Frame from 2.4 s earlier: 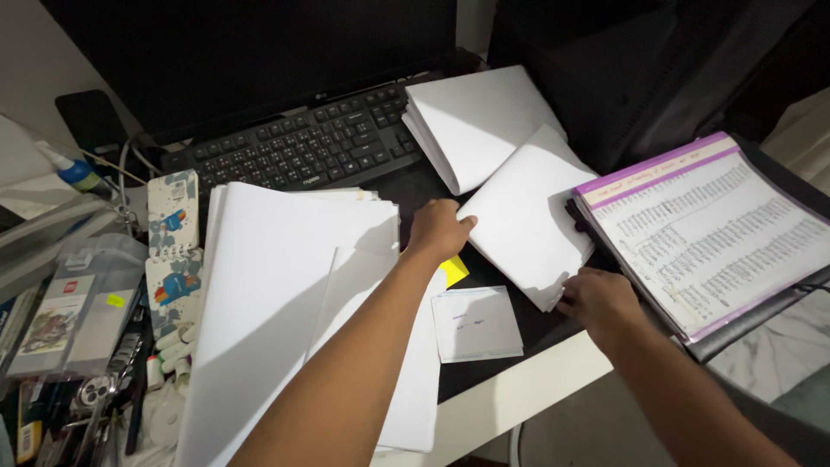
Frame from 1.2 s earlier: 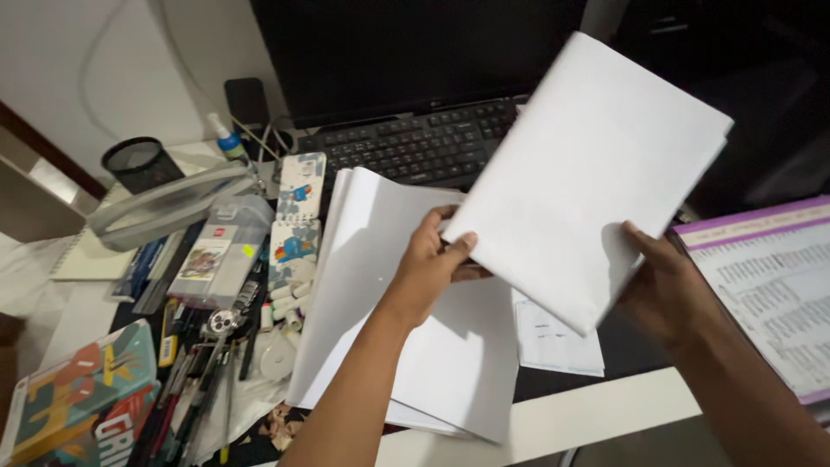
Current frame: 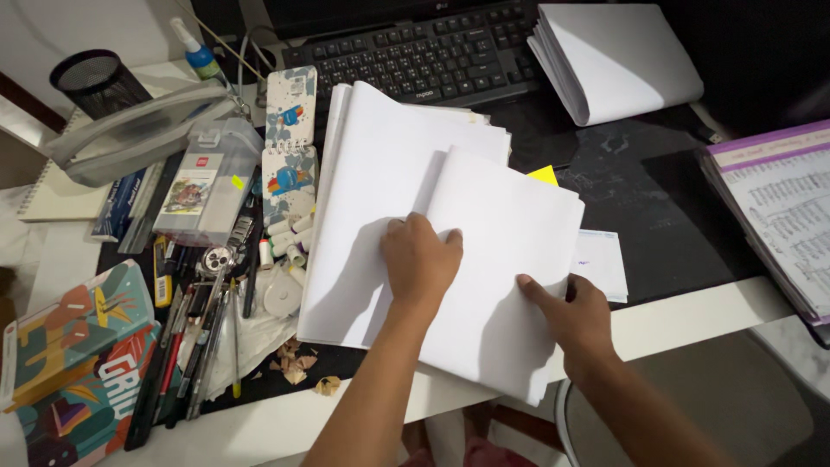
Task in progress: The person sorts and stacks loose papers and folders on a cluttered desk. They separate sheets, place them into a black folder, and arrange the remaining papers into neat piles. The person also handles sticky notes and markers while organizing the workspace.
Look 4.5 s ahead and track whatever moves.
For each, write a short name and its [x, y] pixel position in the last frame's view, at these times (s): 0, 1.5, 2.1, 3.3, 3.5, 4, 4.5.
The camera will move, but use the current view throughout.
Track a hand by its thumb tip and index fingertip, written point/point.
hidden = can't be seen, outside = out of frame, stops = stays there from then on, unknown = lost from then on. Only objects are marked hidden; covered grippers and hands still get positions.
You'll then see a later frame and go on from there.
thin bundle of folded white paper: [490, 266] [443, 235] [434, 234] [406, 209] [404, 209] [406, 212] [486, 255]
small stack of white note cards: [597, 266] [571, 278] [571, 276] [561, 235] [555, 222] [497, 233] [622, 271]
left hand: [455, 236]/[428, 236] [415, 195]/[394, 194] [408, 197]/[389, 201] [381, 173]/[357, 175] [382, 171]/[350, 173] [381, 176]/[338, 170] [493, 182]/[496, 150]
right hand: [524, 282]/[549, 294] [544, 289]/[593, 244] [542, 281]/[596, 244] [548, 241]/[567, 203] [541, 221]/[569, 214] [496, 227]/[503, 223] [628, 264]/[638, 265]

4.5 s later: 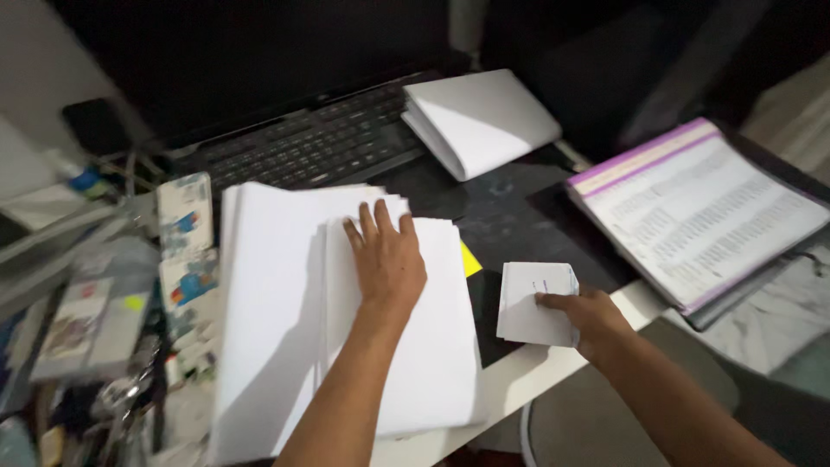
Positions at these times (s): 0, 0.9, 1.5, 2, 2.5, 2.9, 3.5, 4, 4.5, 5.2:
thin bundle of folded white paper: [405, 327] [496, 262] [496, 262] [496, 262] [496, 262] [496, 262] [496, 262] [460, 337] [473, 314] [343, 319]
small stack of white note cards: [538, 304] [759, 283] [811, 257] [707, 191] [672, 175] [681, 178] hidden hidden hidden hidden
pink-edged document folder with clear plastic cover: [694, 214] [694, 214] [705, 203] [744, 190] [725, 202] [716, 204] [663, 210] stops
left hand: [403, 250]/[399, 221] [685, 238]/[679, 240] [705, 197]/[698, 194] [731, 153]/[718, 151] [660, 238]/[681, 187] [634, 248]/[663, 208] [548, 206]/[536, 168] [402, 282]/[378, 294] [458, 279]/[420, 236] [307, 273]/[269, 272]
right hand: [540, 296]/[552, 293] [777, 272]/[773, 280] outside/[812, 259] [735, 186]/[715, 192] [702, 184]/[685, 188] [735, 211]/[719, 215] [693, 235]/[704, 221] [523, 289]/[523, 290] [516, 270]/[529, 303] [388, 288]/[411, 298]

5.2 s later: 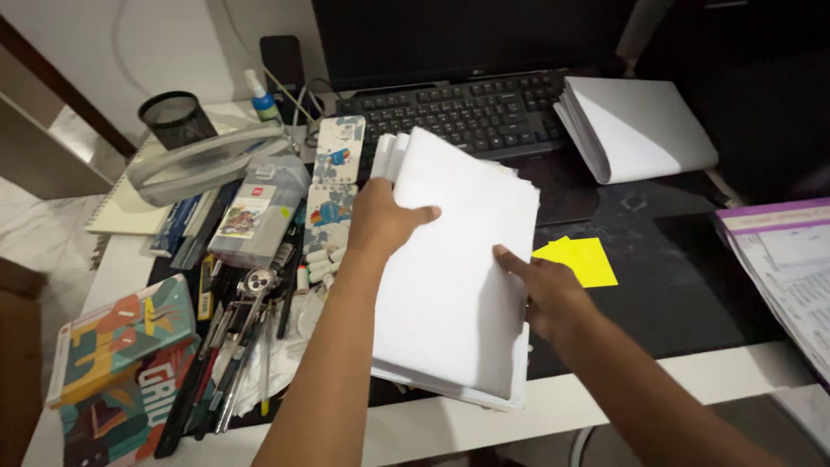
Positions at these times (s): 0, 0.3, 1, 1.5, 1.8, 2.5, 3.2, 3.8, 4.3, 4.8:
thin bundle of folded white paper: [454, 263] [446, 270] [442, 272] [485, 226] [549, 158] [663, 196] [649, 238] [637, 199] [703, 142] [826, 233]
large stack of white paper: [441, 266] [441, 266] [439, 263] [484, 203] [560, 129] [709, 118] [694, 153] [693, 124] [746, 130] outside
left hand: [439, 212]/[403, 204] [414, 229]/[374, 202] [416, 229]/[353, 239] [458, 194]/[405, 184] [488, 145]/[444, 118] [581, 188]/[529, 145] [572, 248]/[520, 177] [548, 229]/[506, 196] [585, 179]/[527, 160] [717, 206]/[654, 185]
right hand: [499, 249]/[510, 269] [476, 276]/[523, 275] [487, 273]/[527, 275] [536, 248]/[562, 248] [605, 193]/[607, 172] [686, 212]/[712, 201] [633, 279]/[641, 269] [613, 260]/[643, 249] [646, 259]/[668, 266] [724, 308]/[755, 321]

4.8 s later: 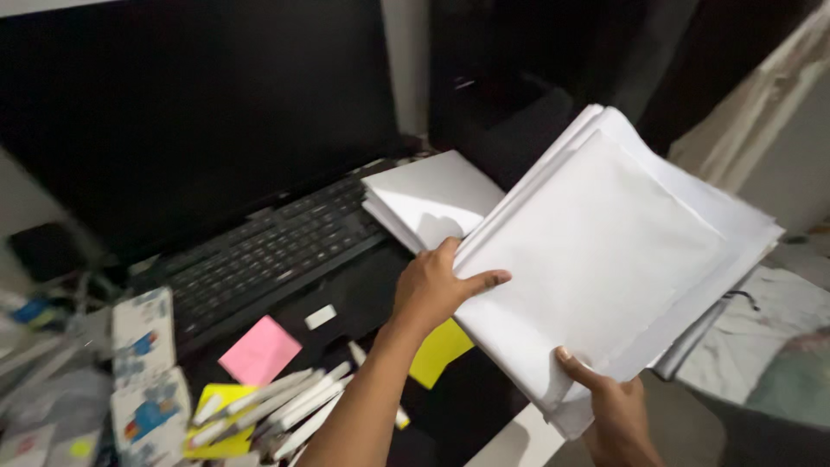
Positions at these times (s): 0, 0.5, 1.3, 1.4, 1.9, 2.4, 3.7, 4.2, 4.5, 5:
thin bundle of folded white paper: [590, 266] [672, 241] [653, 239] [654, 242] [649, 244] [647, 263] stops
large stack of white paper: [612, 266] [686, 242] [660, 235] [659, 237] [654, 240] [635, 184] stops
thick bundle of folded white paper: [431, 197] [431, 197] [431, 197] [431, 197] [431, 197] [431, 197] [458, 202] [468, 198] [476, 191] [472, 232]
left hand: [512, 282]/[466, 272] [592, 221]/[563, 212] [583, 223]/[562, 212] [582, 224]/[561, 215] [577, 229]/[553, 215] [526, 170]/[522, 174] [401, 186]/[383, 177] [449, 168]/[436, 156] [467, 156]/[460, 139] [465, 315]/[481, 284]
right hand: [562, 355]/[590, 344] [659, 290]/[696, 286] [648, 276]/[669, 302] [646, 281]/[686, 309] [636, 284]/[702, 287] [591, 211]/[611, 191] [473, 219]/[479, 221] [490, 203]/[494, 222] [509, 186]/[498, 209] [525, 244]/[478, 260]

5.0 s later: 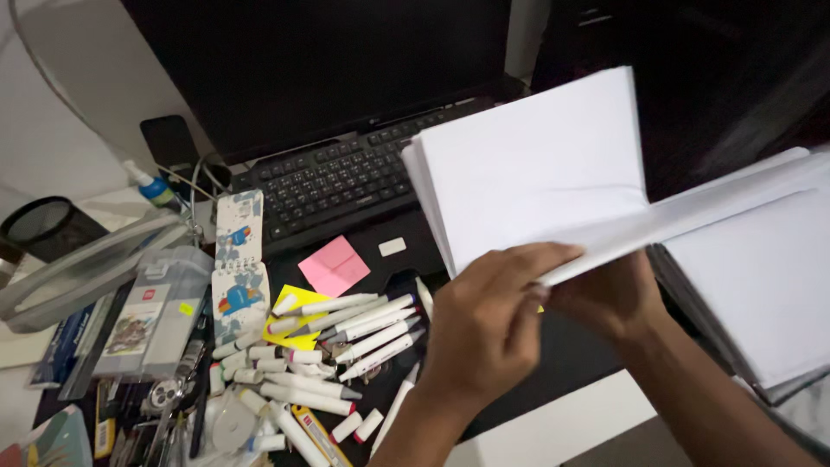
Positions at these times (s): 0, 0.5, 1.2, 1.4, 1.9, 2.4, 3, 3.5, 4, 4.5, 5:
thick bundle of folded white paper: [558, 195] [679, 246] outside outside [805, 262] [811, 261] [826, 253] [827, 257] [803, 271] [803, 271] hidden
left hand: [538, 283]/[568, 252] [490, 241]/[502, 219] [670, 233]/[644, 236] [693, 243]/[677, 228] [728, 254]/[676, 207] [711, 226]/[650, 222] [725, 215]/[674, 265] [708, 229]/[673, 269] [650, 257]/[657, 257] [533, 275]/[538, 267] [376, 321]/[395, 325]
right hand: [625, 218]/[559, 226] outside/[734, 283] outside outside outside outside outside outside outside [648, 214]/[656, 205] [499, 284]/[506, 286]

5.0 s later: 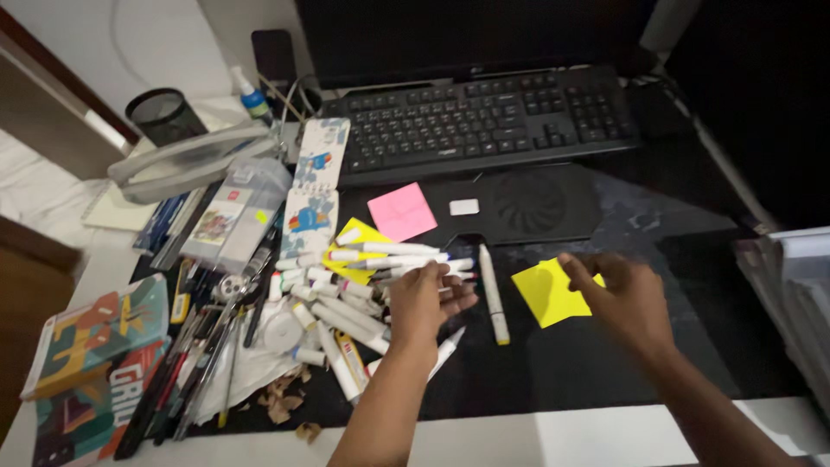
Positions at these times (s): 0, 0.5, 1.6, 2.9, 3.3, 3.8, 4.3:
yellow sticky note pad: [568, 285] [568, 285] [561, 285] [514, 267] [482, 251] [451, 225] [438, 247]
yellow sticky note pad: [546, 294] [546, 294] [557, 300] [568, 285] [559, 261] [480, 253] [432, 260]
left hand: [431, 262]/[449, 271] [384, 270]/[395, 269] [529, 314]/[527, 272] [490, 248]/[503, 229] [462, 223]/[463, 230] [415, 205]/[443, 210] [369, 210]/[379, 208]
right hand: [570, 263]/[577, 268] [564, 267]/[558, 267] [548, 296]/[582, 266] [553, 299]/[595, 280] [565, 258]/[586, 239] [486, 230]/[485, 222] [438, 219]/[429, 215]

